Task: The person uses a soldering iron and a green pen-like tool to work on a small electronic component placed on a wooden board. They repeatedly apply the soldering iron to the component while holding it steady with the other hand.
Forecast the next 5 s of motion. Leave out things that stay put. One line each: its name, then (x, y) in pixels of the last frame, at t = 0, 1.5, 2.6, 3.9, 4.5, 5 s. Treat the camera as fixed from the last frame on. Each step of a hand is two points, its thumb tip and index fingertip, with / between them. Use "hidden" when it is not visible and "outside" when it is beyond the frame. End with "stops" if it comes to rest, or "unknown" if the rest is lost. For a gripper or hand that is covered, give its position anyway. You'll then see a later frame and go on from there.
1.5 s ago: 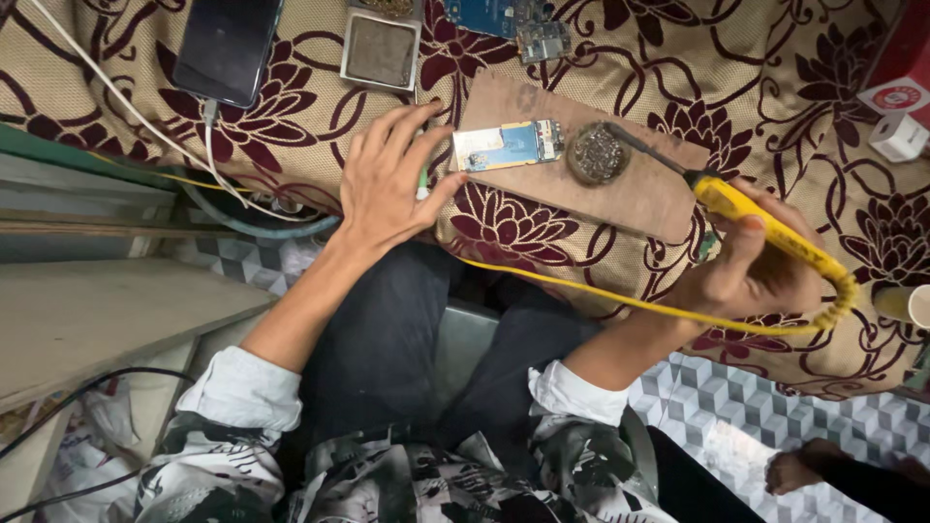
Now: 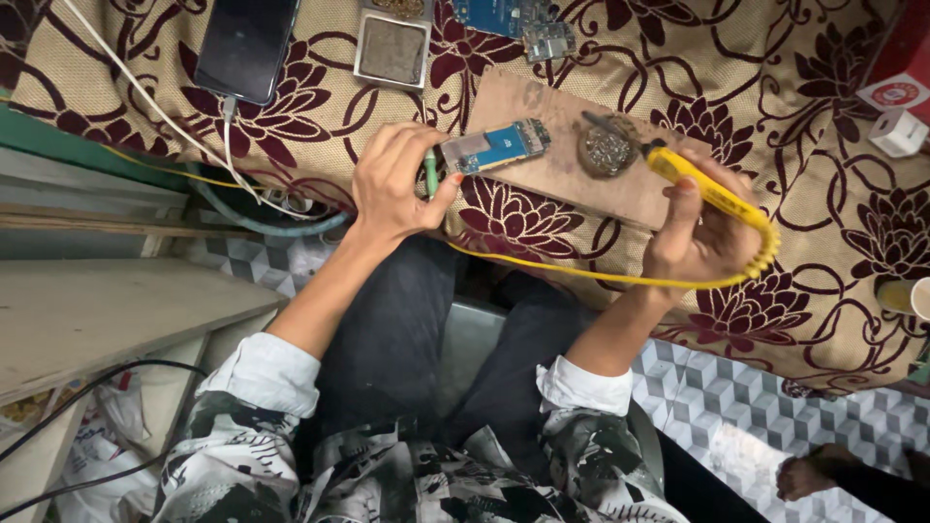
yellow soldering iron: (695, 182) (685, 204) (696, 203) (674, 189) (625, 152) (663, 158)
small blue and white circuit board: (496, 147) (495, 153) (502, 162) stops
left hand: (459, 172)/(441, 138) (458, 179)/(446, 129) (463, 185)/(452, 127) (470, 188)/(456, 135) stops
right hand: (692, 174)/(709, 162) (694, 202)/(699, 186) (710, 200)/(720, 184) (674, 182)/(684, 168) (613, 140)/(626, 139) (658, 150)/(671, 140)

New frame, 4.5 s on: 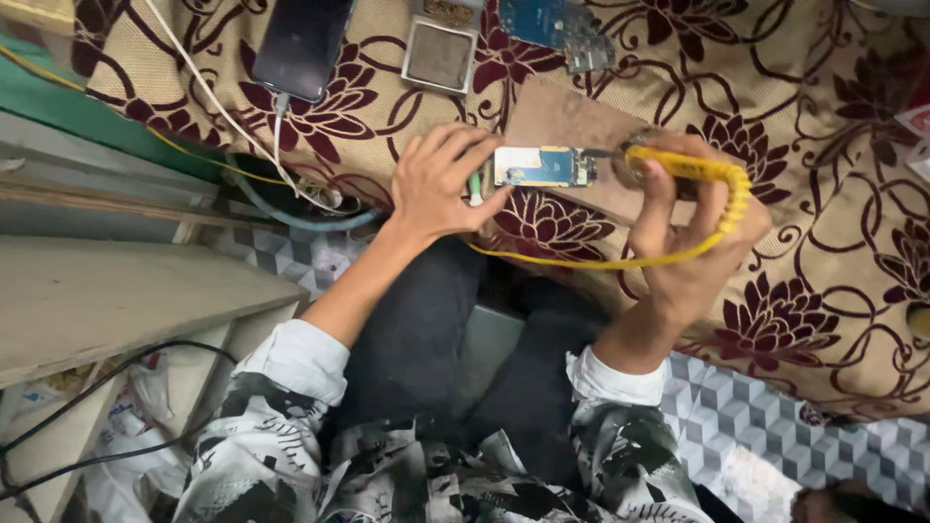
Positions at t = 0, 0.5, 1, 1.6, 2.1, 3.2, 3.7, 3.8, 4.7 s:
yellow soldering iron: (668, 163) (704, 171) (706, 170) (720, 184) (764, 180) (735, 207) stops
right hand: (658, 151)/(671, 150) (700, 163)/(713, 154) (699, 164)/(718, 150) (713, 181)/(729, 167) (774, 169)/(793, 166) (746, 193)/(755, 185) (736, 193)/(746, 187) (742, 198)/(756, 194) (736, 205)/(745, 199)

